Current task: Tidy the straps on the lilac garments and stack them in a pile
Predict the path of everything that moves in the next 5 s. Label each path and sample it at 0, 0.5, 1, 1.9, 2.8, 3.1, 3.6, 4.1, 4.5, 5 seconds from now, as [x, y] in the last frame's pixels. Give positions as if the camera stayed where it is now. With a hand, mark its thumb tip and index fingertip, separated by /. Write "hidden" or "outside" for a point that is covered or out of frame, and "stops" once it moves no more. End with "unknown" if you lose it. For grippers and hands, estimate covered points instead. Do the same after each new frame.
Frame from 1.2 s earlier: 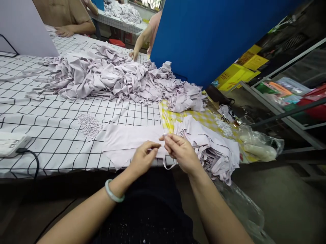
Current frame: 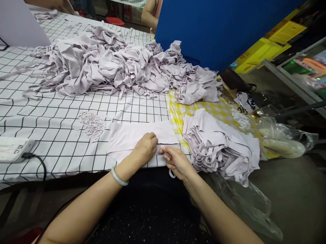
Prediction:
lilac strappy garment: [142, 138] [141, 137] [141, 137] [141, 137] [144, 151] [141, 153] [127, 154] [130, 153] [135, 149] [141, 140]
left hand: [154, 143]/[157, 146] [155, 141]/[156, 144] [155, 141]/[156, 144] [155, 140]/[156, 143] [121, 152]/[131, 151] [120, 178]/[130, 176] [125, 177]/[128, 178] [108, 161]/[114, 157] [121, 172]/[120, 177] [128, 145]/[131, 148]
right hand: [162, 148]/[160, 152] [160, 140]/[159, 145] [159, 140]/[159, 144] [157, 141]/[158, 148] [127, 190]/[127, 180] [122, 196]/[123, 200] [131, 161]/[129, 155] [109, 161]/[113, 173] [124, 175]/[126, 186] [134, 150]/[133, 156]

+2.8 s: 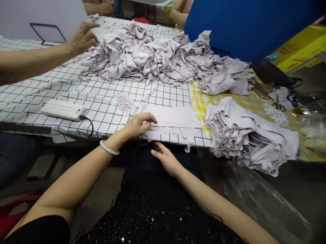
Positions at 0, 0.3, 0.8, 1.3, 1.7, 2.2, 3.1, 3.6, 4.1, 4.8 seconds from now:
lilac strappy garment: [169, 123] [166, 124] [156, 119] [161, 114] [163, 117] [166, 116] [167, 115] [166, 116] [165, 119] [272, 130]
left hand: [150, 122]/[157, 123] [146, 144]/[155, 143] [151, 143]/[152, 145] [144, 120]/[148, 119] [150, 134]/[150, 137] [153, 121]/[156, 123] [155, 119]/[156, 122] [153, 120]/[156, 122] [147, 109]/[150, 103] [186, 108]/[183, 107]
right hand: [152, 151]/[151, 147] [149, 154]/[148, 160] [167, 114]/[162, 114] [146, 118]/[146, 130] [153, 136]/[154, 145] [159, 123]/[157, 128] [160, 120]/[158, 122] [155, 122]/[155, 125] [190, 111]/[192, 111] outside

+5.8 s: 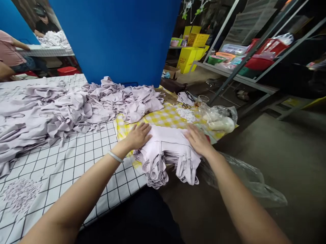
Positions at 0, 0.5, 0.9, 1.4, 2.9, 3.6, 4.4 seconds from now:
lilac strappy garment: [168, 142] [167, 150] stops
lilac strappy garment: hidden hidden [75, 110] [66, 219] outside [78, 191] [89, 195]
left hand: [150, 134]/[151, 126] [122, 146]/[121, 135] [72, 150]/[67, 140] [3, 207]/[22, 205] unknown
right hand: [188, 134]/[187, 127] [119, 129]/[118, 128] [72, 105]/[76, 108] [46, 153]/[64, 148] outside unknown

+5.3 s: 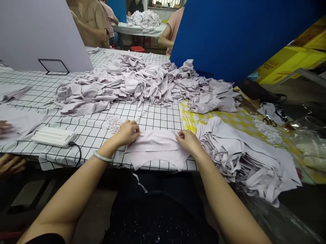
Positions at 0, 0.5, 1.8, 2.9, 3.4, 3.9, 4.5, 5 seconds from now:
left hand: [139, 133]/[137, 134] [135, 144]/[136, 135] [125, 147]/[127, 146] [183, 175]/[188, 172] [183, 173]/[184, 172] [182, 172]/[183, 173] [182, 172]/[184, 172] [182, 170]/[186, 170]
right hand: [178, 137]/[180, 136] [183, 141]/[187, 130] [187, 150]/[182, 146] [205, 205]/[196, 195] [197, 134]/[191, 137] [201, 127]/[199, 131] [190, 155]/[189, 161] [197, 136]/[194, 139]

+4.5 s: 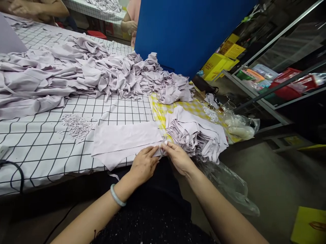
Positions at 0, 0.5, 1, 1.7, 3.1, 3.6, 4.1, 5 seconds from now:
lilac strappy garment: [126, 142] [125, 143] [127, 142] [127, 140] [125, 138] [125, 138] [128, 140] [128, 149]
left hand: [157, 160]/[159, 160] [157, 158]/[161, 158] [156, 162]/[152, 163] [147, 153]/[149, 154] [142, 141]/[143, 143] [142, 141]/[143, 143] [144, 139]/[148, 132] [105, 177]/[117, 170]
right hand: [161, 143]/[161, 149] [165, 125]/[163, 128] [155, 162]/[153, 165] [153, 156]/[155, 160] [144, 135]/[148, 140] [143, 137]/[147, 142] [151, 152]/[154, 148] [105, 185]/[107, 191]

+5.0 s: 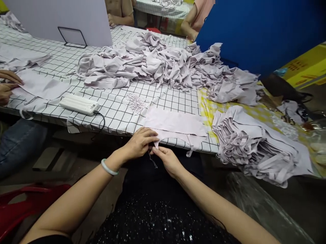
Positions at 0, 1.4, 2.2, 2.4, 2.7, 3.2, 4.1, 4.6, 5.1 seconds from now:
lilac strappy garment: [174, 127] [173, 130] [172, 133] [172, 133] [171, 133] [169, 133] [159, 128] stops
metal scissors: [287, 119] [287, 119] [287, 119] [287, 119] [287, 119] [287, 119] [287, 119] [287, 119] [320, 116]
left hand: [149, 143]/[160, 141] [162, 131]/[160, 136] [163, 122]/[163, 125] [163, 122]/[163, 126] [162, 122]/[163, 125] [162, 125]/[170, 120] unknown
right hand: [152, 147]/[151, 153] [162, 133]/[162, 144] [168, 124]/[166, 126] [168, 123]/[165, 126] [167, 124]/[165, 126] [167, 133]/[161, 141] [317, 119]/[315, 120] [288, 110]/[295, 110] outside

